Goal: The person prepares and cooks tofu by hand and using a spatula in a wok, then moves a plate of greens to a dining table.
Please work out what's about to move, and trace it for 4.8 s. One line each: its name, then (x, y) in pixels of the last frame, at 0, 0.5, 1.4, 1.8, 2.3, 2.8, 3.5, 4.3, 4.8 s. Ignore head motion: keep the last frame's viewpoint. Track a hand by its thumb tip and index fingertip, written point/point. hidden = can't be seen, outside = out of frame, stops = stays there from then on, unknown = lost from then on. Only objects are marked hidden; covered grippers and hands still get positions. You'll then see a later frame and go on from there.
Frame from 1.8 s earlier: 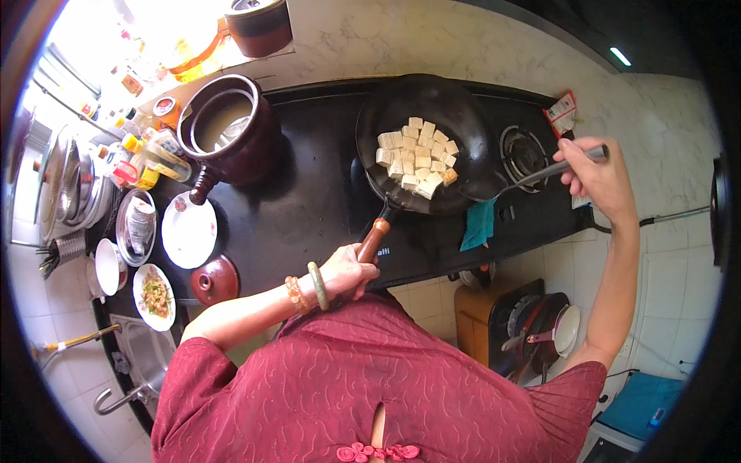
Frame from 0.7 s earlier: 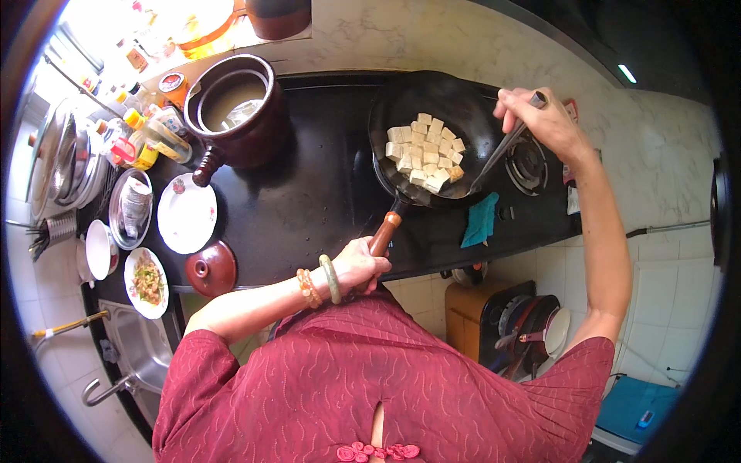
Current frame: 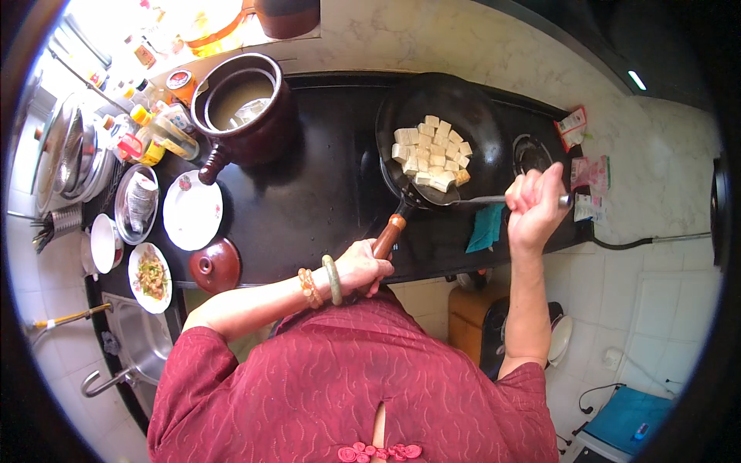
metal spatula: (486, 199) (471, 199) (459, 217) (456, 183) (480, 158) (463, 140) (511, 183) (473, 181) (523, 154)
pile of tofu cubes: (432, 153) (431, 153) (433, 152) (432, 146) (435, 137) (426, 142) (429, 146) (433, 139) (432, 141)
right hand: (562, 162)/(544, 199) (545, 178)/(524, 206) (500, 234)/(484, 236) (487, 204)/(472, 199) (512, 178)/(497, 173) (466, 185)/(470, 174) (571, 128)/(549, 166) (511, 185)/(489, 187) (557, 130)/(547, 152)

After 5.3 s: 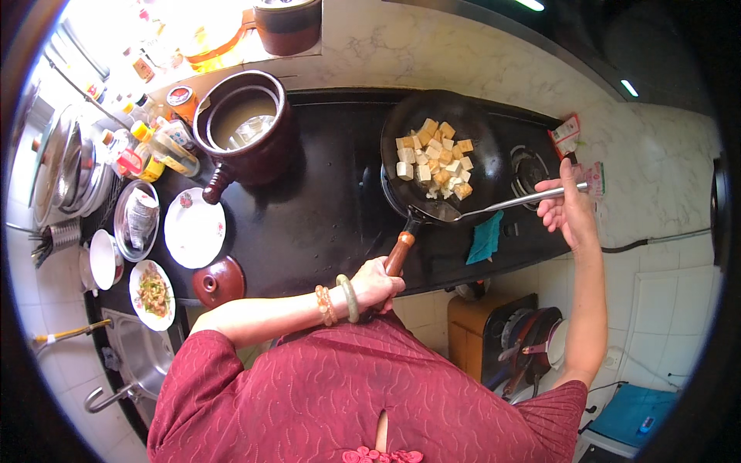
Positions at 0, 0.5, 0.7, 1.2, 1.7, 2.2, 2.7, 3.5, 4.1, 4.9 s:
metal spatula: (504, 205) (470, 205) (496, 214) (496, 200) (503, 201) (499, 196) (486, 192) (489, 207) (448, 201) (499, 198)
right hand: (569, 158)/(542, 190) (536, 194)/(508, 208) (565, 185)/(535, 207) (565, 155)/(549, 191) (568, 145)/(553, 178) (564, 135)/(549, 164) (558, 142)/(539, 168) (563, 173)/(541, 200) (489, 210)/(467, 208) (579, 193)/(545, 203)

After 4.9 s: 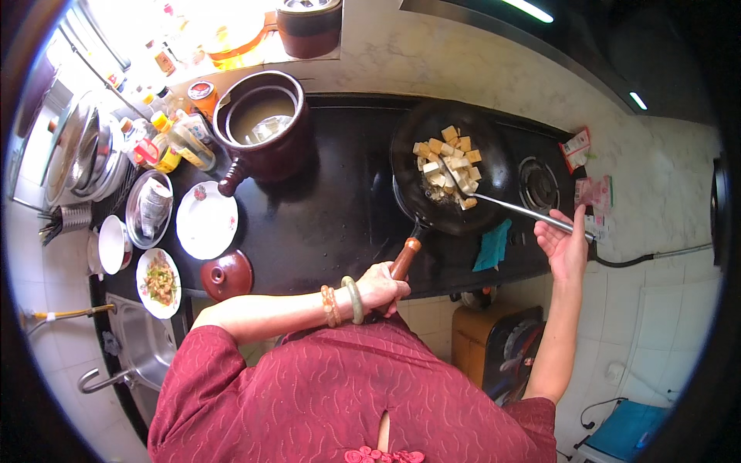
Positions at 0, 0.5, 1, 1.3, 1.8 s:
metal spatula: (507, 206) (479, 207) (468, 190) (466, 183) (466, 195)
right hand: (585, 204)/(551, 213) (544, 191)/(510, 195) (543, 174)/(517, 199) (547, 177)/(520, 197) (550, 194)/(523, 212)

